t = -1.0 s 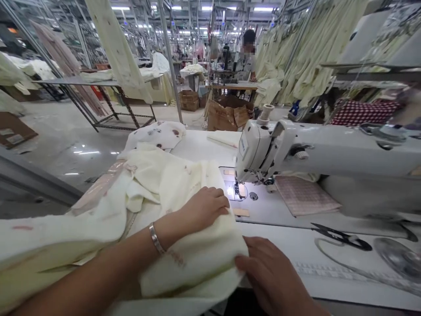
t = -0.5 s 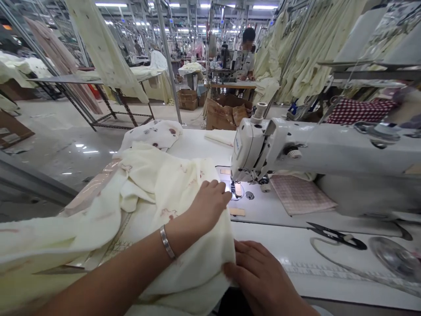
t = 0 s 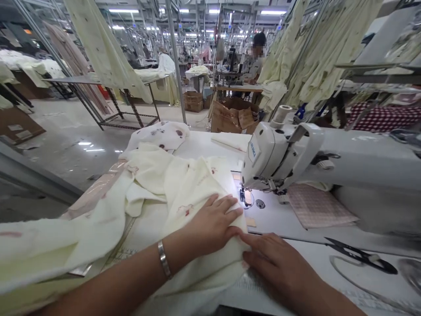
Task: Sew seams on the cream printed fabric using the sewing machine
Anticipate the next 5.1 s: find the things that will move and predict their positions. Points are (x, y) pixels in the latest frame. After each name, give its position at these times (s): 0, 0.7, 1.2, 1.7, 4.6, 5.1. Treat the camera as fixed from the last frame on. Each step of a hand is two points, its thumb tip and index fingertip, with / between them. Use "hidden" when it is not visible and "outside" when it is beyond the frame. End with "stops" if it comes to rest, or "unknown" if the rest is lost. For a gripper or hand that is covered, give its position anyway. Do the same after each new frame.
cream printed garment: (178, 206) (186, 194) (185, 182) (180, 202) (187, 200) (189, 212)
left hand: (241, 229)/(242, 210) (243, 217)/(242, 216) (239, 187)/(235, 189) (232, 246)/(235, 232) (213, 242)/(221, 218) (237, 214)/(240, 205)
right hand: (252, 255)/(242, 251) (256, 246)/(244, 241) (251, 211)/(243, 206) (146, 270)/(138, 232) (248, 208)/(258, 210) (252, 240)/(244, 232)

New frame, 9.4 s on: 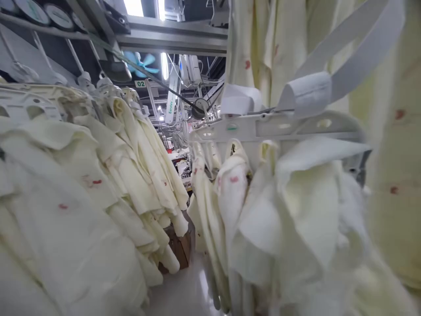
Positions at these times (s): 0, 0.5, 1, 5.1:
cream printed garment: (303, 219) (349, 264) outside outside

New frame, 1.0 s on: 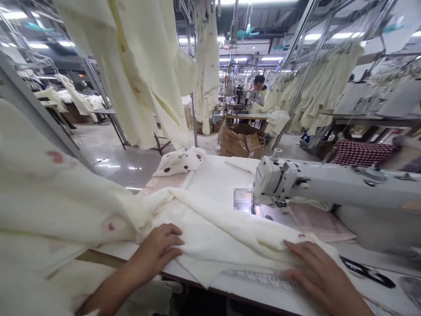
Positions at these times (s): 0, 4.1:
cream printed garment: (197, 228) (197, 214)
left hand: (182, 247)/(185, 246) (231, 248)/(237, 225)
right hand: (288, 271)/(283, 247) (388, 283)/(377, 276)

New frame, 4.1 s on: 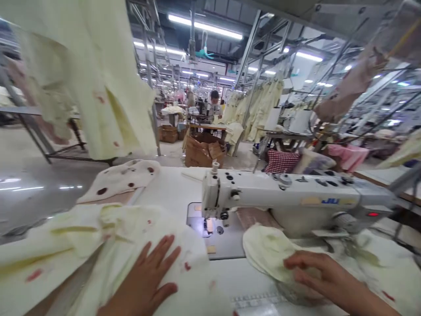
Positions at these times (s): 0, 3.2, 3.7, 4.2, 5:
cream printed garment: (135, 246) (140, 250) (149, 249) (155, 250) (162, 241)
left hand: (177, 279)/(186, 248) (196, 232)/(199, 235) (208, 251)/(208, 232) (212, 259)/(208, 241) (203, 242)/(204, 227)

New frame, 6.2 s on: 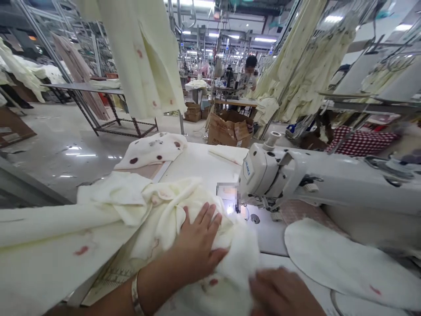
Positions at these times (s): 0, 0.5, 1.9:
cream printed garment: (171, 228) (171, 236) (182, 224)
left hand: (227, 257)/(223, 221) (238, 247)/(236, 223) (235, 234)/(235, 214)
right hand: (258, 304)/(254, 273) (272, 308)/(263, 299) (263, 277)/(253, 271)

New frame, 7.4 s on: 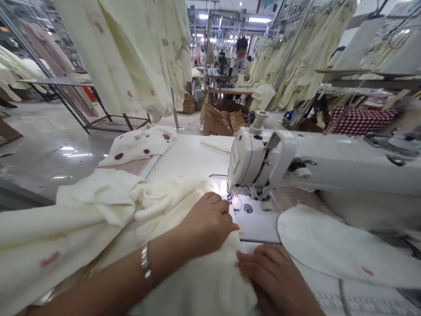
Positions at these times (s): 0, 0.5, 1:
cream printed garment: (168, 224) (168, 233) (169, 213)
left hand: (238, 226)/(232, 226) outside/(249, 269) (231, 256)/(237, 240)
right hand: (250, 271)/(241, 268) (263, 302)/(246, 293) (249, 264)/(238, 263)

